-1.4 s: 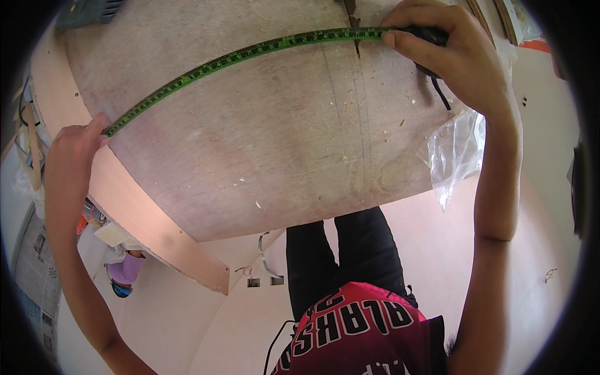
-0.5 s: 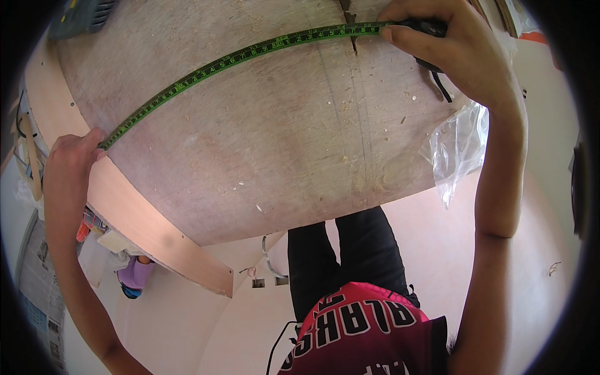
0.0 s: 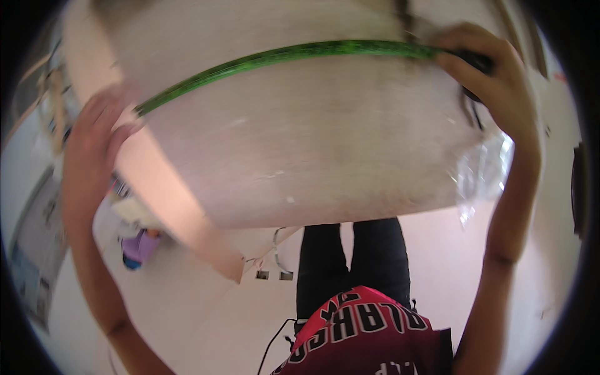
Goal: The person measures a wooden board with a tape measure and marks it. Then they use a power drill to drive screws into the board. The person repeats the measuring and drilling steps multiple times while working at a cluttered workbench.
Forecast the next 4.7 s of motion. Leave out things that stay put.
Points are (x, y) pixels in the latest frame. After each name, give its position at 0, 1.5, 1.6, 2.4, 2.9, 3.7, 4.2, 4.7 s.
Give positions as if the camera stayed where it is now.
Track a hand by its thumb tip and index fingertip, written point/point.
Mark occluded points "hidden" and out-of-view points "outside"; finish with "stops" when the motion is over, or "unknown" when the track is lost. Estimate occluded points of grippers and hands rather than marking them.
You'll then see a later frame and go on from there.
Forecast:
green and black tape measure: (475, 64) (513, 84) (513, 84) (513, 84) (511, 84) (488, 86) (473, 68) (472, 68)
long wooden fence board: (136, 155) (202, 162) (202, 162) (203, 163) (202, 164) (142, 160) stops
left hand: (116, 119)/(120, 92) (198, 229)/(197, 221) (198, 229)/(197, 221) (199, 230)/(198, 222) (198, 230)/(197, 221) (142, 138)/(126, 92) (144, 111)/(149, 94) (135, 111)/(137, 98)
right hand: (452, 60)/(452, 50) (514, 58)/(502, 46) (513, 58)/(502, 45) (514, 58)/(502, 45) (511, 56)/(501, 43) (458, 71)/(455, 62) (444, 62)/(438, 52) (440, 63)/(437, 53)

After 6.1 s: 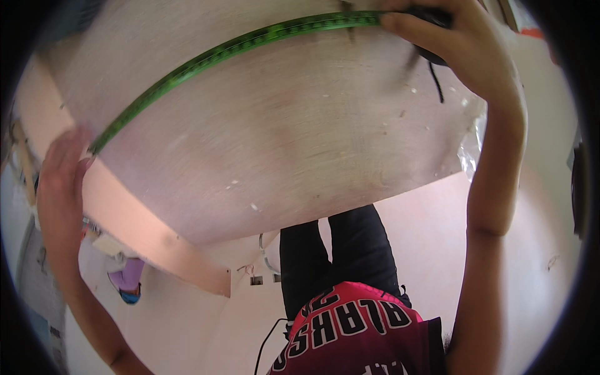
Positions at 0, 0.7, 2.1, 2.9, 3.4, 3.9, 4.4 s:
green and black tape measure: (431, 19) (470, 53) (427, 14) (427, 15) (431, 16) stops
left hand: (78, 159)/(80, 134) (100, 238)/(66, 221) (75, 170)/(75, 158) (76, 171)/(75, 160) (75, 171)/(74, 161) (74, 170)/(71, 168) (76, 172)/(71, 163)
right hand: (391, 16)/(384, 7) (449, 26)/(447, 23) (392, 32)/(387, 25) (394, 35)/(390, 25) (395, 35)/(390, 25) (394, 33)/(392, 23) (395, 32)/(393, 20)

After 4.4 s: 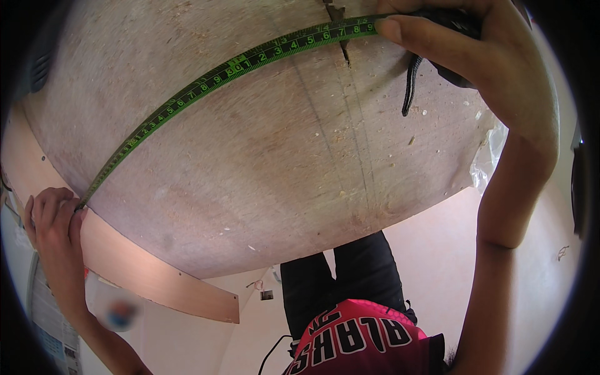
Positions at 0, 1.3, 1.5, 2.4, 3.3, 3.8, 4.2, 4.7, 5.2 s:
green and black tape measure: (454, 25) (490, 48) (492, 50) (452, 32) (452, 31) (454, 33) (453, 33) hidden hidden
long wooden fence board: (99, 240) (164, 196) (167, 195) (97, 220) stops
left hand: (72, 212)/(66, 203) (185, 277)/(187, 269) (186, 277)/(188, 268) (104, 274)/(78, 255) (77, 199)/(76, 185) (77, 197)/(75, 183) (78, 196)/(76, 182) (62, 185)/(57, 172) (47, 150)/(46, 134)
right hand: (411, 45)/(406, 30) (474, 29)/(459, 14) (476, 30)/(461, 15) (412, 31)/(409, 22) (404, 46)/(398, 36) (407, 53)/(403, 44) (402, 55)/(401, 47) (463, 16)/(456, 8) outside

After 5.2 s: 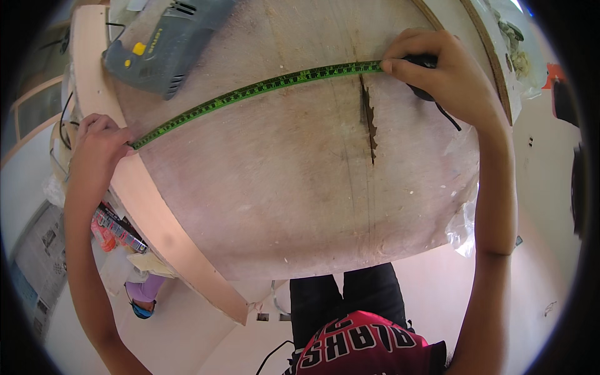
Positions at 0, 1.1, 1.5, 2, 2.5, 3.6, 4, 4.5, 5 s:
green and black tape measure: (422, 66) (422, 55) (424, 53) (415, 42) (417, 42) (417, 60) (420, 64) (419, 66) (475, 142)
left hand: (123, 153)/(125, 139) (116, 150)/(120, 138) (124, 143)/(130, 122) (374, 151)/(379, 101) (362, 170)/(382, 137) (139, 139)/(139, 129) (126, 151)/(129, 140) (127, 153)/(128, 142) (117, 160)/(122, 143)
right hand: (389, 68)/(393, 66) (388, 67)/(389, 67) (390, 63)/(394, 64) (384, 55)/(391, 60) (383, 52)/(392, 59) (388, 70)/(387, 63) (389, 70)/(387, 65) (385, 74)/(384, 67) (459, 159)/(457, 125)

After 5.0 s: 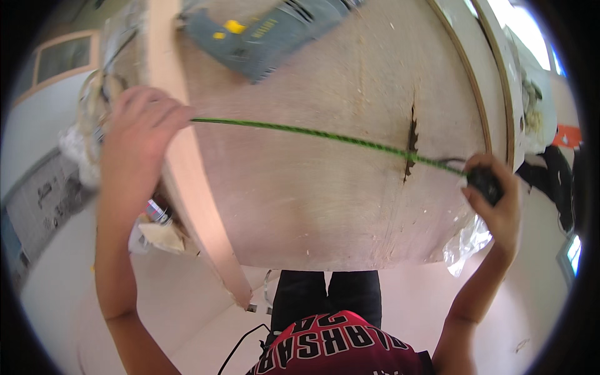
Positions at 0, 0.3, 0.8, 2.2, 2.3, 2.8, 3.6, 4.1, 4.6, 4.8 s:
green and black tape measure: (484, 184) (454, 248) (425, 235) (400, 239) stops
gray corded power drill: (272, 37) (272, 37) (272, 37) hidden hidden hidden outside (169, 374) hidden (33, 85)
left hand: (177, 129)/(185, 112) (206, 221)/(218, 202) (237, 298)/(230, 281) unknown
right hand: (470, 193)/(474, 169) (445, 251)/(449, 232) (411, 234)/(429, 215) (428, 264)/(449, 251) (426, 265)/(446, 251) (449, 302)/(510, 273) outside outside unknown

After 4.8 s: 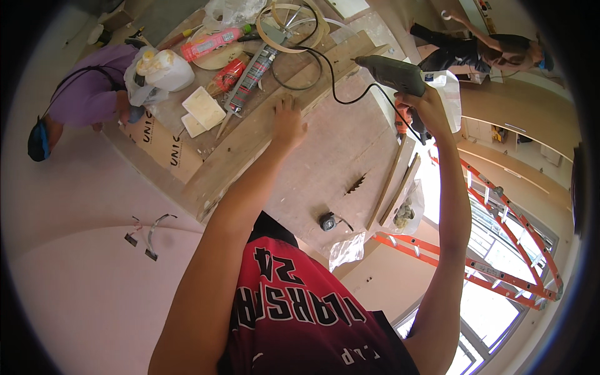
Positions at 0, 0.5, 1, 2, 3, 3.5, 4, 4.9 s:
gray corded power drill: (396, 75) (381, 70) (380, 70) (378, 68) (372, 60) stops
right hand: (402, 98)/(402, 91) (390, 88)/(389, 84) (390, 87)/(389, 82) (390, 86)/(388, 81) (386, 75)/(389, 73) stops

